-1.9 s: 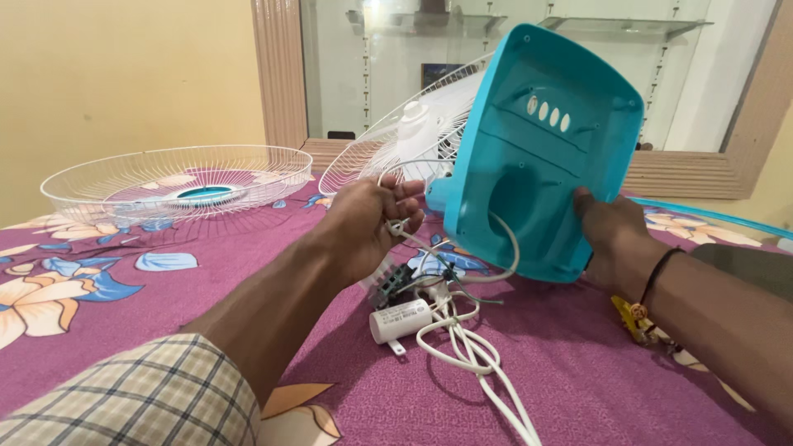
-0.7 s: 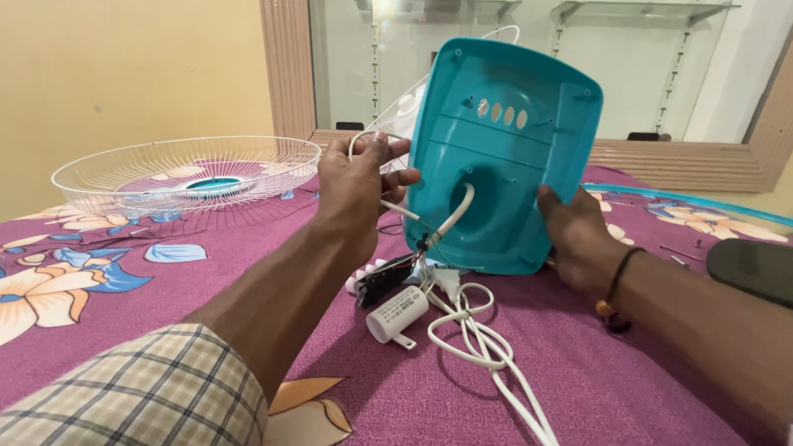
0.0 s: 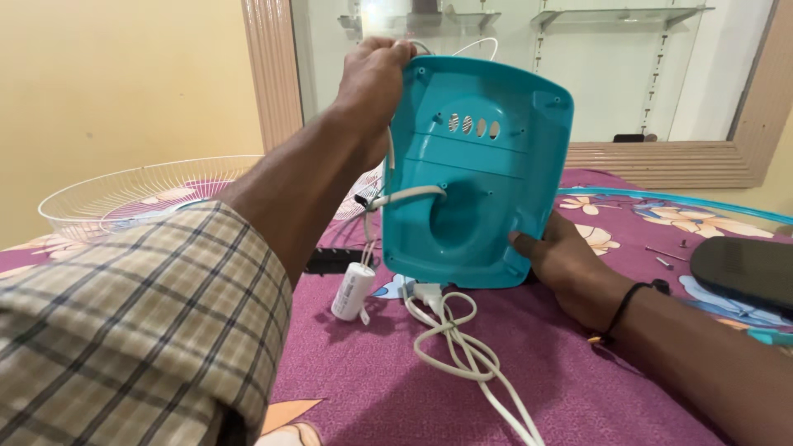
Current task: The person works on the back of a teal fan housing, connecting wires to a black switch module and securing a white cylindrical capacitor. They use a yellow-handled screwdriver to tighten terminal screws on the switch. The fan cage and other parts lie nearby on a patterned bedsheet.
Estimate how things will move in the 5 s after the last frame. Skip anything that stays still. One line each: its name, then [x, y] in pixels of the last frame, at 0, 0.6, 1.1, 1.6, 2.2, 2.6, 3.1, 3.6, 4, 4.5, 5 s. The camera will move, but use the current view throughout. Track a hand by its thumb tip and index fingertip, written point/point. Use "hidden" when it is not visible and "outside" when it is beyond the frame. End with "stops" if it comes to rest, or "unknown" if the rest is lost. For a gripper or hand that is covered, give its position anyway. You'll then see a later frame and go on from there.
teal fan housing: [473, 171] [466, 179] [457, 182] [467, 179] [476, 176] [460, 136] [459, 123] [456, 112] [458, 113] [453, 137] [474, 174]
black switch module with white buttons: [332, 261] [354, 230] [407, 308] [410, 317] [410, 317] [413, 322] [419, 320] [417, 320] [417, 321] [419, 320] [467, 172]
white cylindrical capacitor: [353, 292] [341, 263] hidden hidden hidden hidden hidden hidden hidden hidden [443, 293]
white power cord: [450, 330] [450, 323] [443, 347] [448, 343] [463, 354] [457, 364] [458, 359] [456, 357] [451, 366] [443, 359] [443, 359]
left hand: [402, 40]/[420, 41] [490, 47]/[482, 50] [529, 66]/[534, 71] [405, 113]/[359, 55] [413, 228]/[417, 239] [415, 208]/[421, 206] [409, 186]/[419, 193] [404, 169]/[405, 167] [400, 174]/[403, 171] [401, 215]/[398, 200] [409, 237]/[401, 229]
right hand: [512, 232]/[506, 216] [509, 229]/[509, 197] [534, 191]/[517, 195] [548, 213]/[538, 267] [530, 284]/[536, 296] [505, 262]/[501, 253] [502, 249]/[492, 248] [518, 216]/[536, 214] [464, 272]/[427, 244] [454, 328]/[420, 298] [478, 191]/[456, 220]

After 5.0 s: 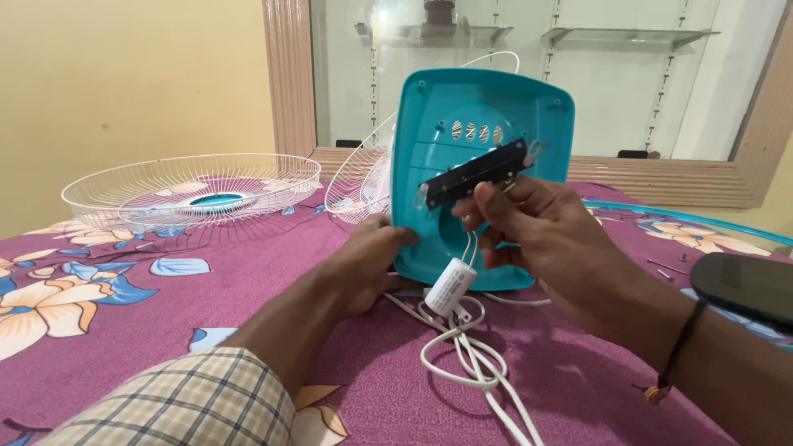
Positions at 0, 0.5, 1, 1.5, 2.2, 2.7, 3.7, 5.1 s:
black switch module with white buttons: [477, 173] [494, 136] [447, 128] [424, 105] [487, 137] [481, 135] [480, 136] [473, 142]
white cylindrical capacitor: [450, 287] [455, 277] [436, 276] [385, 248] [451, 269] stops
left hand: [417, 235]/[408, 227] [387, 121]/[392, 149] [415, 126]/[414, 131] [394, 101]/[391, 100] [459, 124]/[458, 121] [447, 133]/[440, 129] [405, 121]/[396, 67] [451, 137]/[408, 77]
right hand: [487, 192]/[464, 219] [498, 156]/[473, 178] [486, 180]/[486, 174] [449, 281]/[458, 291] [520, 150]/[513, 152] [522, 132]/[513, 135] [520, 137]/[512, 140] [515, 141]/[514, 145]

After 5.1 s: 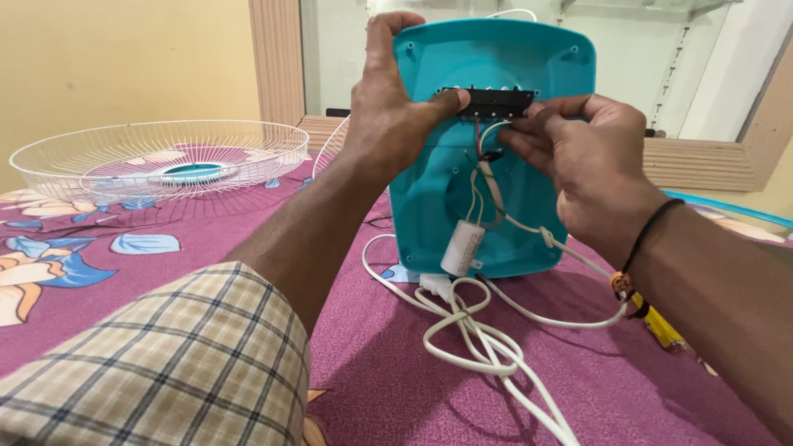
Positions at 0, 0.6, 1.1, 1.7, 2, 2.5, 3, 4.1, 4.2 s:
black switch module with white buttons: [489, 103] [487, 97] [491, 93] [485, 90] [484, 92] [484, 91] [483, 93] [473, 90] [472, 92]
white cylindrical capacitor: [462, 248] [461, 247] [465, 245] [463, 243] [461, 242] [459, 244] [459, 243] [449, 242] [446, 243]
left hand: [463, 98]/[416, 22] [460, 94]/[413, 30] [468, 89]/[414, 26] [459, 106]/[410, 23] [469, 99]/[411, 21] [474, 96]/[408, 25] [470, 97]/[407, 27] [462, 94]/[387, 24] [463, 94]/[385, 23]
right hand: [538, 104]/[537, 108] [541, 97]/[540, 94] [543, 107]/[534, 84] [524, 130]/[522, 92] [529, 130]/[525, 97] [551, 110]/[543, 83] [563, 125]/[577, 79] [526, 147]/[531, 94] [523, 150]/[527, 96]

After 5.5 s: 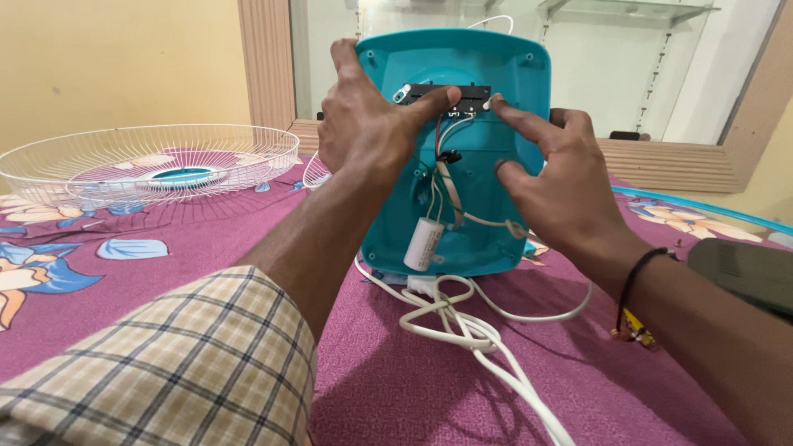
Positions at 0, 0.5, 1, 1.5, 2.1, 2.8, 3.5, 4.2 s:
small metal screw: hidden hidden hidden hidden hidden hidden [638, 214] [499, 97]
right hand: [503, 167]/[501, 104] [605, 181]/[597, 159] [679, 286]/[670, 277] [675, 316]/[667, 297] [673, 294]/[677, 294] [649, 308]/[646, 304] [645, 213]/[659, 211] [506, 90]/[510, 81]

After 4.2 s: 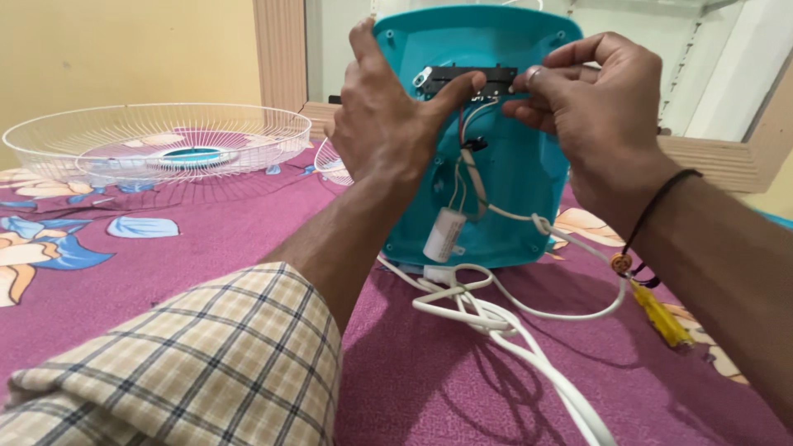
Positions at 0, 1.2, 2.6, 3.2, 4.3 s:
right hand: [533, 70]/[538, 60] [527, 79]/[528, 74] [520, 69]/[528, 105] [524, 84]/[525, 84] [520, 69]/[535, 90]

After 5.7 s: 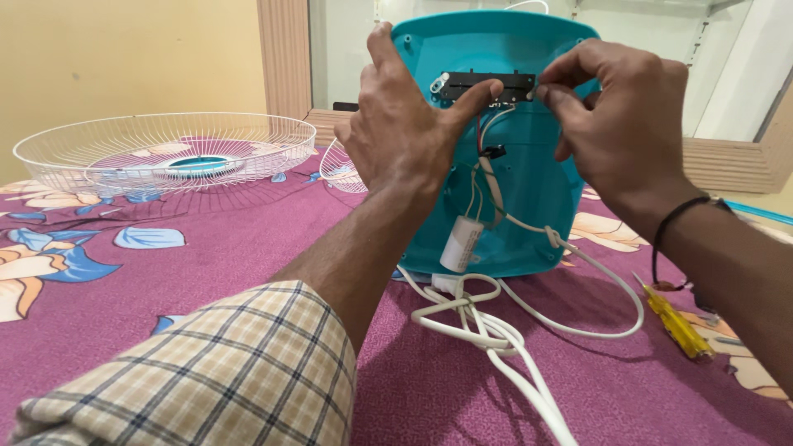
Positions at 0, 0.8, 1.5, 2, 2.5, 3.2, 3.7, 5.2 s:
teal fan housing: [493, 144] [494, 144] [495, 145] [488, 146] [477, 156] [481, 155] [488, 156] [509, 147]
black switch module with white buttons: [487, 88] [487, 89] [487, 87] [489, 88] [487, 91] [491, 90] [493, 93] [471, 85]
small metal screw: hidden hidden hidden hidden [721, 323] [730, 316] [742, 257] [457, 81]
left hand: [502, 95]/[383, 33] [501, 95]/[382, 33] [503, 93]/[381, 33] [502, 96]/[383, 38] [497, 104]/[386, 47] [504, 100]/[388, 47] [502, 103]/[387, 43] [479, 86]/[395, 21]
right hand: [544, 85]/[542, 85] [543, 86]/[540, 83] [541, 88]/[551, 109] [656, 166]/[662, 186] [748, 291]/[741, 290] [734, 322]/[729, 313] [742, 261]/[742, 271] [464, 81]/[461, 81]

